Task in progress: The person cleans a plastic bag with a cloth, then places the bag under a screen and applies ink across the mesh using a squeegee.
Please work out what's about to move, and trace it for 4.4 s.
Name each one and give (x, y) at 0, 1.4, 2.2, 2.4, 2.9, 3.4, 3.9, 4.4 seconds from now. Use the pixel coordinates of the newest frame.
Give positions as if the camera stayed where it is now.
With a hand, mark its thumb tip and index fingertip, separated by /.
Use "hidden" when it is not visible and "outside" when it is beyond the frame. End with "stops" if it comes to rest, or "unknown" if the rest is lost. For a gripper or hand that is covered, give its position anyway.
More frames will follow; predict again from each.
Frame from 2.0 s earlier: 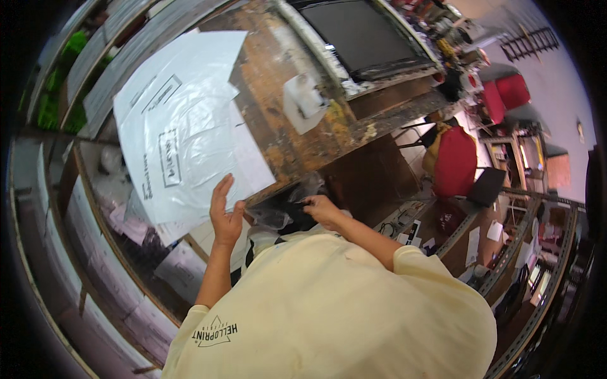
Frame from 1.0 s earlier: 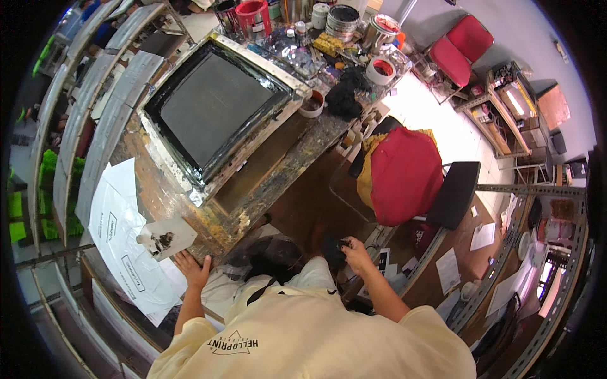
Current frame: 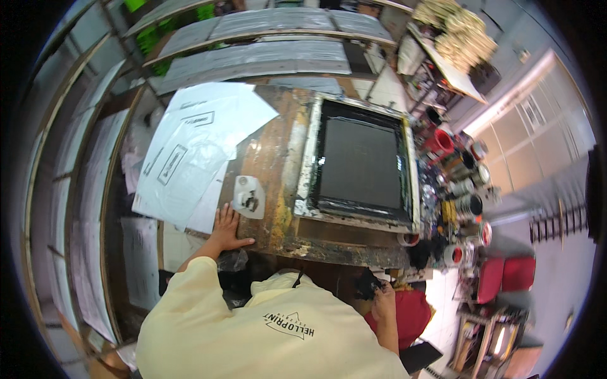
black cloth: (368, 283) (247, 286) hidden hidden hidden hidden hidden hidden
clear plastic sack of dark rags: (235, 272) (235, 272) (231, 272) (229, 272) (222, 276) (210, 291) (207, 284) (207, 284)
left hand: (253, 242)/(236, 209) (266, 344)/(269, 347) (262, 342)/(265, 347) (272, 338)/(275, 344) (268, 336)/(272, 342) (256, 322)/(256, 325) (209, 242)/(204, 239) (194, 215)/(193, 212)
right hand: (371, 286)/(374, 278) (251, 275)/(246, 277) (237, 245)/(238, 239) (249, 260)/(243, 247) (256, 269)/(251, 266) (258, 278)/(251, 275) (327, 260)/(332, 259) (351, 272)/(354, 266)

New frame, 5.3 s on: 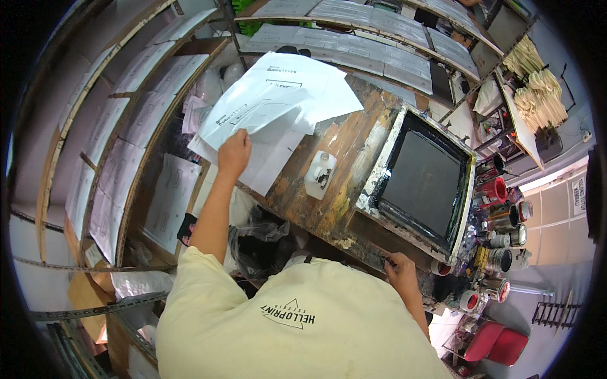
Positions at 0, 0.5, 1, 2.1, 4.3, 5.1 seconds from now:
white printed plastic mailer bag: (254, 109) (259, 133) stops
white printed plastic mailer bag: (347, 99) (347, 99) (347, 99) (347, 99) (348, 97) (352, 70)
white printed plastic mailer bag: (292, 78) (292, 78) (292, 78) (292, 78) (292, 78) (316, 73)
small white plastic jug: (320, 174) (320, 174) (320, 174) (320, 174) (316, 193) (316, 193)
left hand: (248, 137)/(244, 136) (286, 177)/(282, 175) (316, 204)/(303, 177) (300, 232)/(293, 222) (259, 213)/(254, 204) (276, 207)/(268, 197)
right hand: (386, 265)/(389, 259) (373, 252)/(374, 244) (358, 230)/(366, 201) (318, 190)/(331, 155) (348, 113)/(364, 108) (367, 51)/(373, 52)

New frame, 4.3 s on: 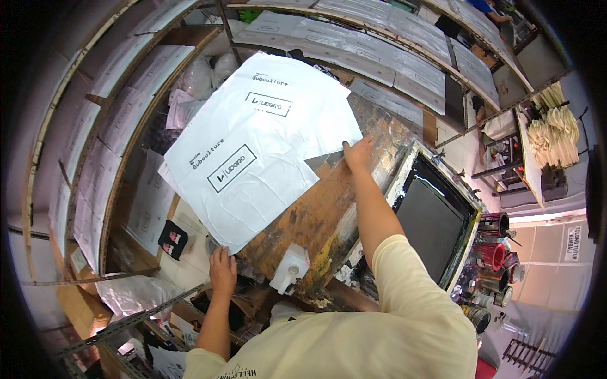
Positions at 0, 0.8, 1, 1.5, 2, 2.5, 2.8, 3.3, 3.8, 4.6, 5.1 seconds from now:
white printed plastic mailer bag: (347, 128) (358, 100) (358, 80) (389, 119) (385, 139) (382, 128) (391, 103) (389, 73) (344, 48) (299, 167) (300, 171)
white printed plastic mailer bag: (272, 102) (306, 106) (314, 109) (328, 122) (336, 122) (328, 94) (341, 120) stops
left hand: (233, 259)/(227, 249) (251, 254)/(243, 240) (253, 253)/(245, 239) (266, 219)/(261, 203) (314, 157)/(308, 139) (308, 135)/(293, 122) (306, 137)/(289, 123) (321, 141)/(308, 125) (267, 125)/(297, 130) (237, 191)/(234, 185) (221, 187)/(208, 184)
right hand: (345, 143)/(365, 138) (381, 75)/(390, 77) (376, 52)/(386, 47) (403, 126)/(410, 126) (408, 138)/(413, 138) (447, 98)/(448, 101) (476, 53)/(472, 51) outside (452, 32)/(437, 19) (353, 211)/(353, 207) (369, 240)/(362, 234)

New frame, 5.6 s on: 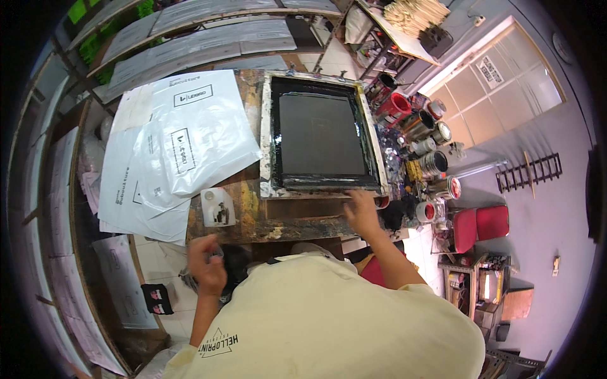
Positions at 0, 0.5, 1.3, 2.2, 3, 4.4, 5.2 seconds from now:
white printed plastic mailer bag: (193, 147) (193, 147) (193, 147) (193, 147) (193, 147) (197, 148) (299, 123)
wooden screen printing frame: (319, 135) (319, 135) (319, 135) (318, 135) (318, 135) (319, 78) (330, 68)
black ink-stained squeegee: (322, 181) (322, 181) (326, 183) (323, 181) (326, 182) (356, 57) (357, 48)
left hand: (219, 252)/(212, 237) (274, 245)/(263, 233) (281, 220)/(270, 218) (266, 194)/(270, 201) (251, 190)/(270, 195) (249, 158)/(241, 150) (347, 139)/(342, 133)
right hand: (346, 206)/(349, 191) (330, 199)/(326, 180) (328, 198)/(318, 184) (334, 196)/(327, 182) (331, 194)/(327, 181) (367, 57)/(374, 54) (363, 47)/(369, 49)

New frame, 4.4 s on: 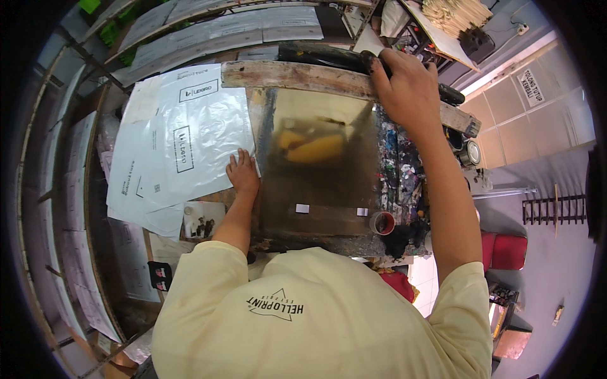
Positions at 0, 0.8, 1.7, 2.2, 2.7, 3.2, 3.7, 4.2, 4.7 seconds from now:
white printed plastic mailer bag: (197, 148) (297, 132) (333, 150) stops
wooden screen printing frame: (327, 81) (343, 70) (348, 69) (339, 71) (338, 69) (338, 72) (339, 72) (338, 74) (343, 76)
black ink-stained squeegee: (356, 63) (357, 50) (358, 48) (357, 50) (356, 51) (356, 53) (355, 52) (353, 54) (357, 56)
left hand: (252, 160)/(245, 151) (359, 151)/(354, 143) (346, 201)/(346, 185) (353, 226)/(352, 196) (349, 229)/(347, 194) (346, 223)/(338, 188) (358, 229)/(365, 191) unknown
right hand: (371, 63)/(384, 58) (365, 49)/(379, 50) (372, 45)/(383, 54) (370, 50)/(385, 59) (369, 51)/(383, 55) (369, 53)/(382, 58) (369, 54)/(383, 60) stops

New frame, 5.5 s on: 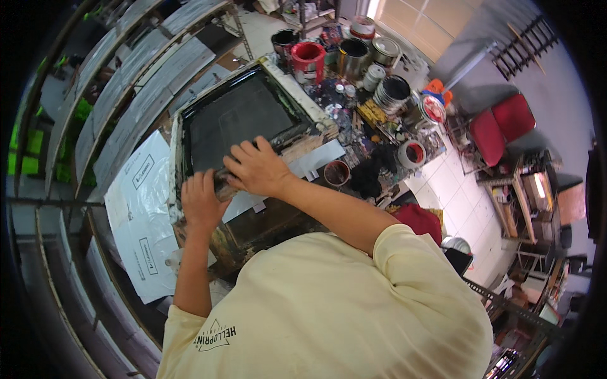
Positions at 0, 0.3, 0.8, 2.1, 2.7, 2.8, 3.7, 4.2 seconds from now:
wooden screen printing frame: (245, 125) (254, 139) (261, 146) (261, 146) (261, 146) (261, 146) hidden hidden
black ink-stained squeegee: (261, 152) (282, 180) (282, 180) (282, 180) (282, 180) (282, 180) hidden hidden
left hand: (227, 197)/(213, 170) (245, 209)/(236, 185) (254, 213)/(249, 193) (258, 208)/(249, 191) (276, 200)/(263, 180) (281, 201)/(268, 180) (319, 193)/(319, 167) (343, 195)/(349, 171)
right hand: (231, 180)/(229, 162) (313, 212)/(310, 193) (339, 197)/(334, 191) (359, 277)/(362, 276) (372, 286)/(376, 281) (380, 301)/(388, 294) unknown

